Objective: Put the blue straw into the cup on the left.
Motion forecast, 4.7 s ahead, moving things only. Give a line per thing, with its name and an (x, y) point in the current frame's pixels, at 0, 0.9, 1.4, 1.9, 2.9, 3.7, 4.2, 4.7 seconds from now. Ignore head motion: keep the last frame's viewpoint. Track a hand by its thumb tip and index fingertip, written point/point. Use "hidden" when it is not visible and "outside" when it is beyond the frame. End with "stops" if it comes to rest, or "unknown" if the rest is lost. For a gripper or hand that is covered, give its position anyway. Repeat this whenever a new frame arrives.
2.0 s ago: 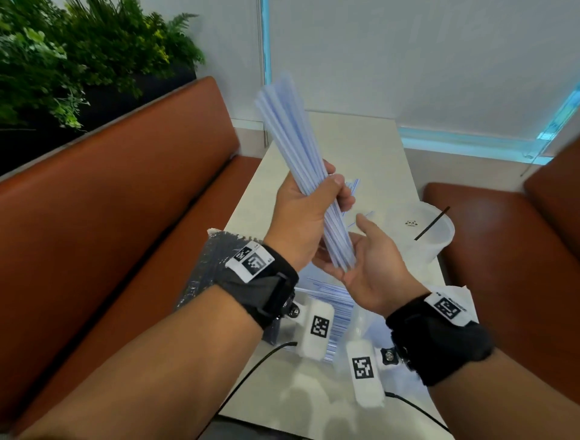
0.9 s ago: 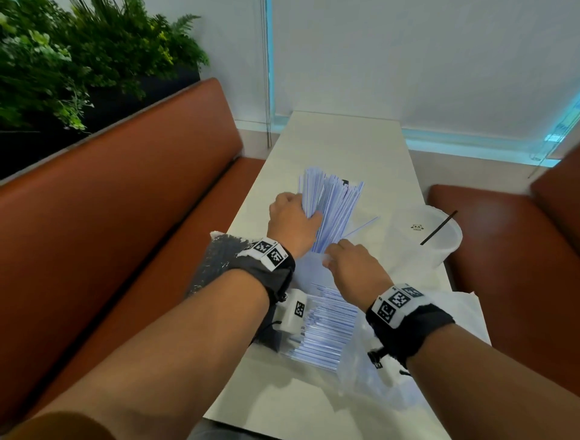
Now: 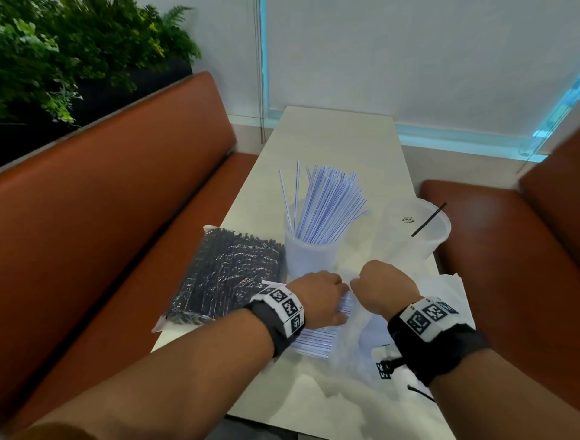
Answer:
bundle of blue striped straws: hidden (297, 279) (296, 258) (309, 256) (320, 179) (308, 183) hidden hidden
left hand: (345, 313)/(342, 289) (286, 281)/(287, 270) (267, 264)/(269, 255) (310, 260)/(313, 248) (344, 205)/(338, 196) (320, 179)/(312, 178) (333, 222)/(305, 186) (347, 311)/(349, 293)
right hand: (357, 279)/(367, 284) (365, 272)/(351, 268) (378, 229)/(355, 234) (381, 217)/(350, 232) (314, 264)/(314, 260) (323, 249)/(330, 249) (345, 253)/(362, 258) (359, 279)/(370, 289)

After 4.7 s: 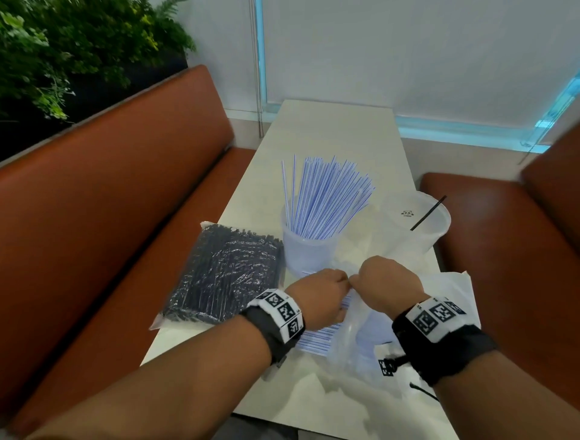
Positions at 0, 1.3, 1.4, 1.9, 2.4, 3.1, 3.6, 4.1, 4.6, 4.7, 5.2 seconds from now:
bundle of blue striped straws: hidden (279, 265) (286, 264) (296, 268) (306, 184) (309, 179) (262, 135) (305, 195) hidden hidden hidden
left hand: (346, 307)/(347, 288) (244, 268)/(246, 260) (251, 267)/(252, 258) (311, 274)/(314, 261) (334, 183)/(326, 173) (334, 190)/(326, 177) (279, 129)/(268, 125) (319, 208)/(294, 192) (356, 186)/(325, 139) (368, 207)/(344, 139) (334, 159)/(324, 143)
right hand: (357, 274)/(368, 284) (361, 257)/(363, 271) (380, 231)/(365, 242) (352, 234)/(336, 253) (359, 226)/(326, 245) (308, 251)/(315, 251) (314, 249)/(320, 229) (315, 243)/(325, 247) (316, 244)/(324, 242) (316, 247)/(321, 238) (329, 244)/(333, 239)

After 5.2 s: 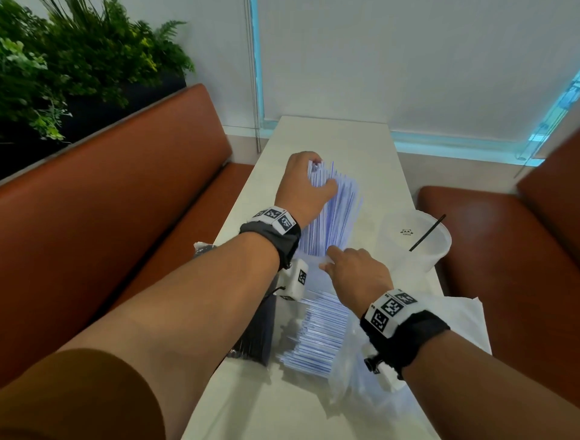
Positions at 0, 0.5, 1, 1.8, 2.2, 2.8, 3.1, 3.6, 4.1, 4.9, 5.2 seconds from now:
bundle of blue striped straws: hidden hidden hidden hidden hidden hidden hidden (309, 300) (266, 286) (295, 282) (291, 280)
clear plastic bag of blue straws: (362, 345) (362, 345) (362, 345) (362, 345) (362, 345) (369, 350) (371, 352) (372, 347) (369, 345) (387, 352) (364, 362)
left hand: (331, 181)/(320, 164) (336, 176)/(335, 165) (325, 252)/(282, 193) (350, 196)/(323, 166) (356, 205)/(334, 165) (333, 316)/(334, 309) (348, 328)/(344, 312) (306, 302)/(313, 293) (239, 290)/(242, 280) (272, 286)/(274, 275) (267, 287)/(268, 277)
right hand: (328, 267)/(332, 261) (326, 263)/(332, 256) (325, 263)/(330, 256) (327, 265)/(334, 260) (326, 262)/(331, 254) (365, 294)/(371, 301) (367, 295)/(372, 303) (365, 286)/(360, 278) (362, 258)/(361, 279) (388, 268)/(368, 280) (375, 253)/(352, 260)

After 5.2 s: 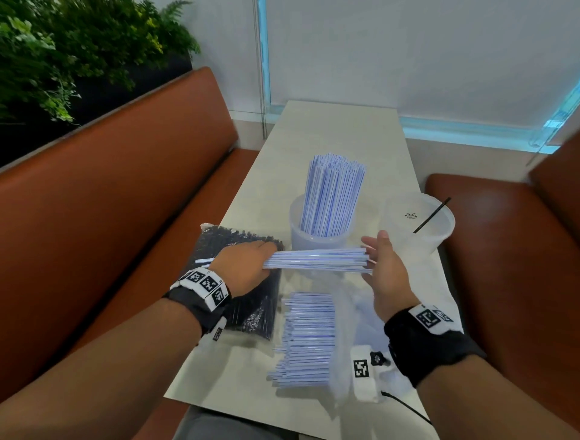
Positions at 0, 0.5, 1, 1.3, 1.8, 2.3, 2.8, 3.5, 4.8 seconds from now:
bundle of blue striped straws: (295, 259) (312, 253) (321, 178) (314, 170) (291, 128) (307, 190) hidden hidden hidden
clear plastic bag of blue straws: (362, 336) (362, 336) (362, 336) (362, 336) (362, 336) (362, 336) (362, 336) (365, 340) (373, 321)
left hand: (271, 265)/(272, 256) (314, 256)/(319, 245) (350, 191)/(342, 189) (341, 190)/(335, 188) (299, 104)/(294, 103) (319, 189)/(311, 194) (338, 162)/(309, 129) (330, 280)/(321, 282) (244, 263)/(249, 258)
right hand: (377, 233)/(355, 240) (390, 220)/(365, 232) (376, 218)/(335, 230) (331, 250)/(325, 232) (327, 244)/(334, 222) (323, 241)/(327, 243) (322, 241)/(327, 245) (344, 291)/(355, 294) (365, 243)/(373, 264)

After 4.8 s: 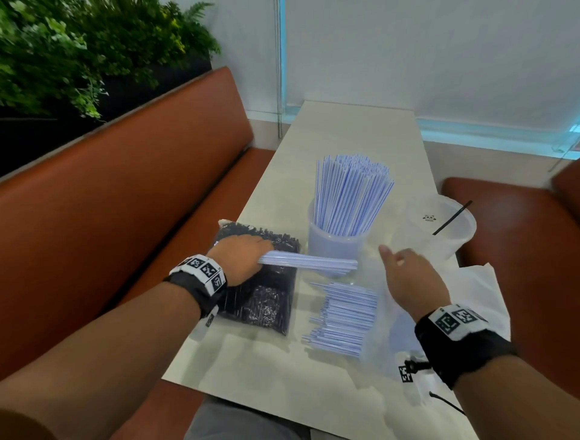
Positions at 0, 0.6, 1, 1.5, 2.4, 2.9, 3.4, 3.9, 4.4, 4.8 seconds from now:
bundle of blue striped straws: (285, 259) (335, 246) (332, 187) (330, 180) (307, 174) hidden hidden hidden hidden hidden
left hand: (261, 259)/(267, 255) (336, 252)/(339, 246) (355, 177)/(347, 168) (351, 183)/(345, 176) (322, 163)/(315, 171) (347, 165)/(314, 136) (352, 169)/(337, 134) (355, 306)/(351, 293) (364, 309)/(357, 298) (311, 279)/(317, 271)
right hand: (384, 243)/(391, 265) (401, 217)/(369, 232) (394, 220)/(354, 235) (339, 251)/(342, 230) (342, 240)/(356, 246) (342, 240)/(354, 245) (355, 238)/(369, 234) (383, 283)/(387, 292) (383, 279)/(386, 293) (383, 268)/(388, 267)

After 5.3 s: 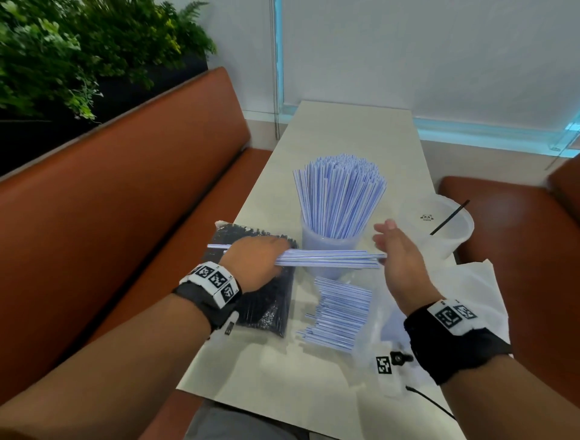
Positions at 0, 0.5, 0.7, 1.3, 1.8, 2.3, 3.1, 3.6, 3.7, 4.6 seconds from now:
bundle of blue striped straws: (304, 258) (334, 255) (325, 188) (325, 184) (305, 182) (301, 181) hidden hidden hidden hidden
left hand: (282, 264)/(284, 254) (336, 262)/(341, 250) (342, 196)/(336, 188) (347, 188)/(335, 176) (315, 156)/(309, 151) (313, 175)/(308, 180) (337, 173)/(334, 150) (353, 288)/(350, 287) (354, 314)/(353, 299) (305, 283)/(307, 276)
right hand: (388, 221)/(366, 234) (416, 222)/(384, 234) (400, 227)/(366, 245) (354, 229)/(341, 232) (317, 271)/(333, 254) (329, 241)/(341, 247) (329, 242)/(339, 245) (371, 286)/(388, 295) (374, 285)/(384, 295) (385, 270)/(384, 262)

